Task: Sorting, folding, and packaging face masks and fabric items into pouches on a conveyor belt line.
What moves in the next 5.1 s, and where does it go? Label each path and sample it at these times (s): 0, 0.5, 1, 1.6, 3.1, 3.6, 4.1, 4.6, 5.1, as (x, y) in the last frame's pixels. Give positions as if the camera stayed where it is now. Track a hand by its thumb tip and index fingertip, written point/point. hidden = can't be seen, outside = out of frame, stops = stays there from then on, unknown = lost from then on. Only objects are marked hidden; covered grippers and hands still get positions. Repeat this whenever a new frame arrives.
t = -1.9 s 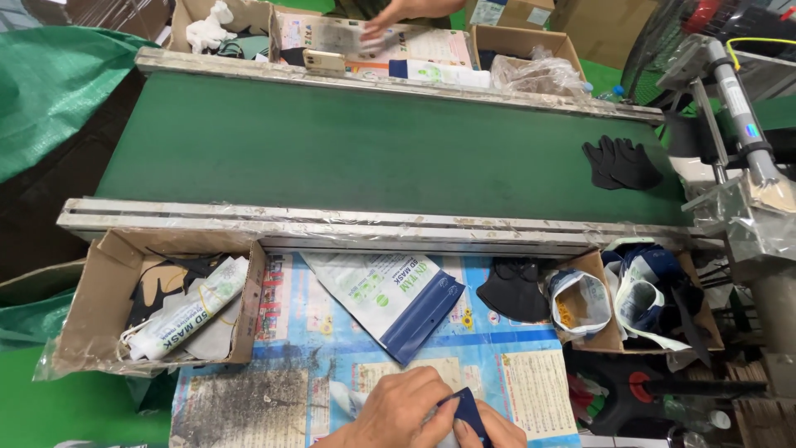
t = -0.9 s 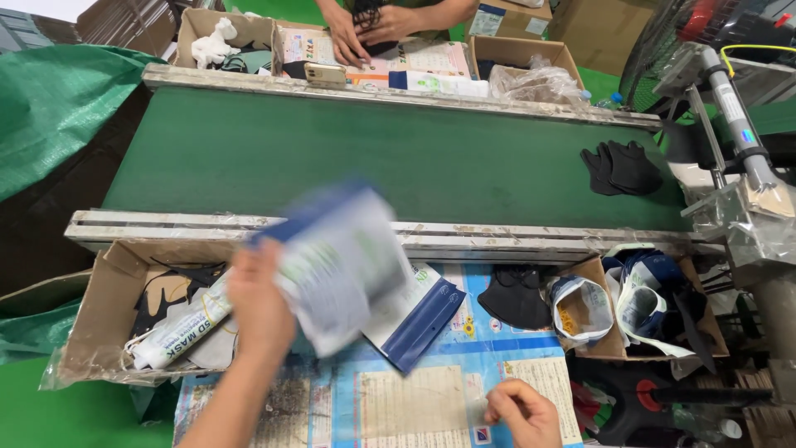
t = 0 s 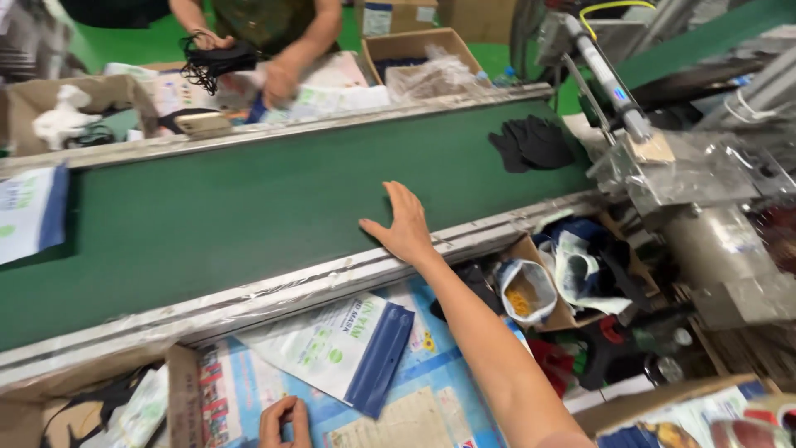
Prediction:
stack of black face masks: (532, 144) (532, 144) (532, 144) (532, 144) outside outside outside outside outside
left hand: (301, 399)/(293, 397) (303, 400)/(295, 397) (306, 401)/(297, 396) (306, 400)/(296, 395) outside/(335, 418) outside outside outside outside
right hand: (365, 220)/(389, 181) (373, 222)/(387, 186) (371, 223)/(384, 188) (372, 225)/(384, 191) outside/(387, 390) outside/(393, 440) outside outside outside

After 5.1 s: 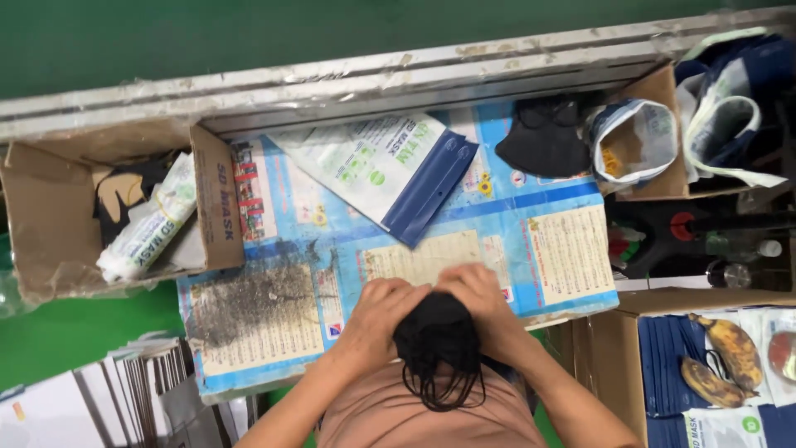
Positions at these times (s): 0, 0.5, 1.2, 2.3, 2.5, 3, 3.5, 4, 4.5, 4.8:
stack of black face masks: (438, 339) (521, 224) (505, 241) (463, 321) hidden hidden hidden hidden hidden hidden
white and blue mask pouch: (386, 168) (386, 168) (377, 175) (386, 277) (407, 314) (444, 338) (464, 369) (441, 365) (442, 347) (449, 316)
left hand: (416, 332)/(430, 291) (414, 231)/(414, 208) (408, 208)/(408, 191) (448, 319)/(437, 309) (482, 350)/(473, 322) (451, 318)/(448, 307) (456, 351)/(452, 337) (443, 342)/(436, 332) (437, 305)/(422, 302) (434, 295)/(424, 288)
right hand: (445, 316)/(439, 293) (479, 250)/(474, 223) (463, 252)/(463, 226) (454, 308)/(442, 267) (448, 319)/(448, 304) (464, 315)/(464, 305) (456, 349)/(464, 345) (465, 350)/(472, 346) (483, 350)/(490, 342) (514, 307)/(511, 302)

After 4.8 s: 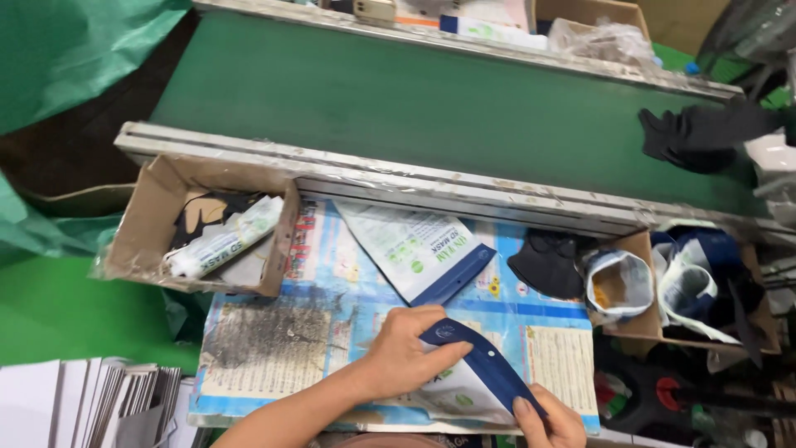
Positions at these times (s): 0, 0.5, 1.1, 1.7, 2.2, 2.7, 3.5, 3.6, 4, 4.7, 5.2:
white and blue mask pouch: (466, 377) (447, 396) (288, 94) (292, 38) hidden hidden hidden hidden hidden hidden hidden
stack of black face masks: (690, 139) (690, 139) (690, 139) (690, 139) (623, 91) (527, 135) (523, 362) (441, 370) (436, 373) (463, 422) (529, 313)
left hand: (462, 347)/(454, 342) (473, 383)/(465, 374) (303, 166)/(297, 165) (359, 285)/(354, 278) (347, 297)/(339, 295) (369, 282)/(362, 273) (389, 340)/(421, 348) (379, 331)/(423, 361) (428, 377)/(437, 348) (429, 419)/(465, 389) (447, 289)/(449, 277)
right hand: (515, 404)/(512, 400) (484, 388)/(479, 376) (507, 374)/(506, 364) (484, 184)/(496, 157) (568, 133)/(613, 98) (527, 176)/(524, 161) (496, 403)/(470, 341) (459, 384)/(465, 346) (437, 381)/(441, 340) (453, 409)/(440, 362) (494, 326)/(488, 316)

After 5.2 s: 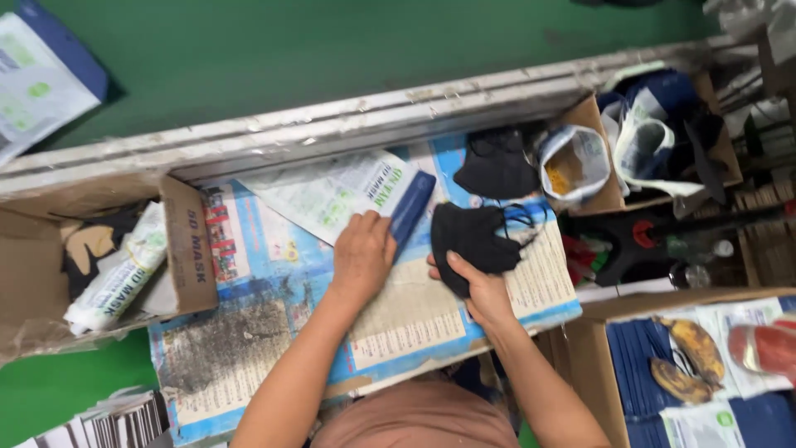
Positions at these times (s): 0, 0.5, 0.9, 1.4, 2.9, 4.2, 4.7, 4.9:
stack of black face masks: (475, 243) (439, 255) (456, 280) (435, 333) hidden hidden hidden hidden
white and blue mask pouch: (348, 199) (356, 220) (362, 247) (376, 317) (415, 331) (295, 182) outside outside
left hand: (391, 237)/(390, 223) (393, 261)/(391, 255) (408, 295)/(402, 288) (428, 349)/(419, 332) (396, 306)/(391, 305) (218, 186)/(224, 194) (312, 233)/(310, 233) (320, 243)/(317, 242)
right hand: (451, 259)/(445, 248) (416, 265)/(411, 251) (430, 294)/(429, 272) (422, 324)/(427, 289) (459, 333)/(462, 334) (504, 330)/(499, 295) unknown

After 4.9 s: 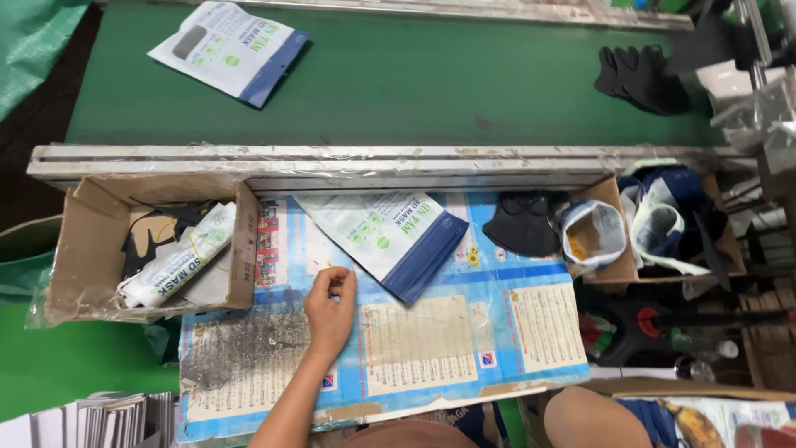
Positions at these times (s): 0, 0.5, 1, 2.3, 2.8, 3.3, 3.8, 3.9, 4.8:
stack of black face masks: (641, 81) (641, 81) (641, 81) (641, 81) (565, 61) (459, 220) (397, 362) (431, 396) (512, 366)
left hand: (350, 276)/(347, 275) (353, 284)/(349, 280) (343, 300)/(334, 298) (348, 302)/(341, 299) (346, 301)/(339, 301) (363, 300)/(351, 275) (397, 383)/(383, 329) (380, 396)/(382, 345) (345, 355)/(411, 400)

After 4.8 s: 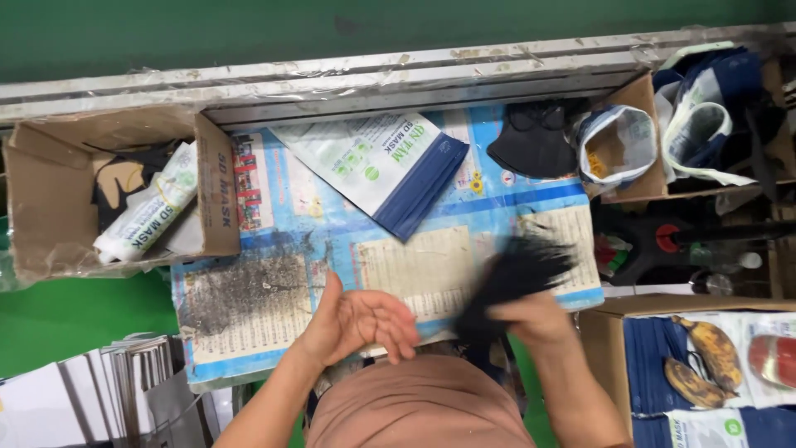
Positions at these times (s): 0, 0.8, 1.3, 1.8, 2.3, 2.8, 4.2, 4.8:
stack of black face masks: (512, 284) (455, 314) (498, 224) (490, 223) (486, 239) (478, 310) hidden hidden
white and blue mask pouch: (383, 168) (383, 168) (383, 168) (378, 171) (391, 198) (406, 265) (444, 331) (434, 311)
left hand: (334, 282)/(408, 322) (426, 297)/(440, 278) (412, 204)/(410, 198) (408, 214)/(408, 212) (422, 253)/(424, 239) (454, 312)/(451, 286) (447, 325)/(442, 316) (438, 322)/(432, 310)
right hand: (484, 342)/(455, 285) (458, 325)/(438, 275) (469, 233)/(463, 222) (459, 240)/(460, 212) (448, 257)/(452, 232) (447, 290)/(450, 245) (449, 327)/(448, 319) (453, 311)/(453, 301)

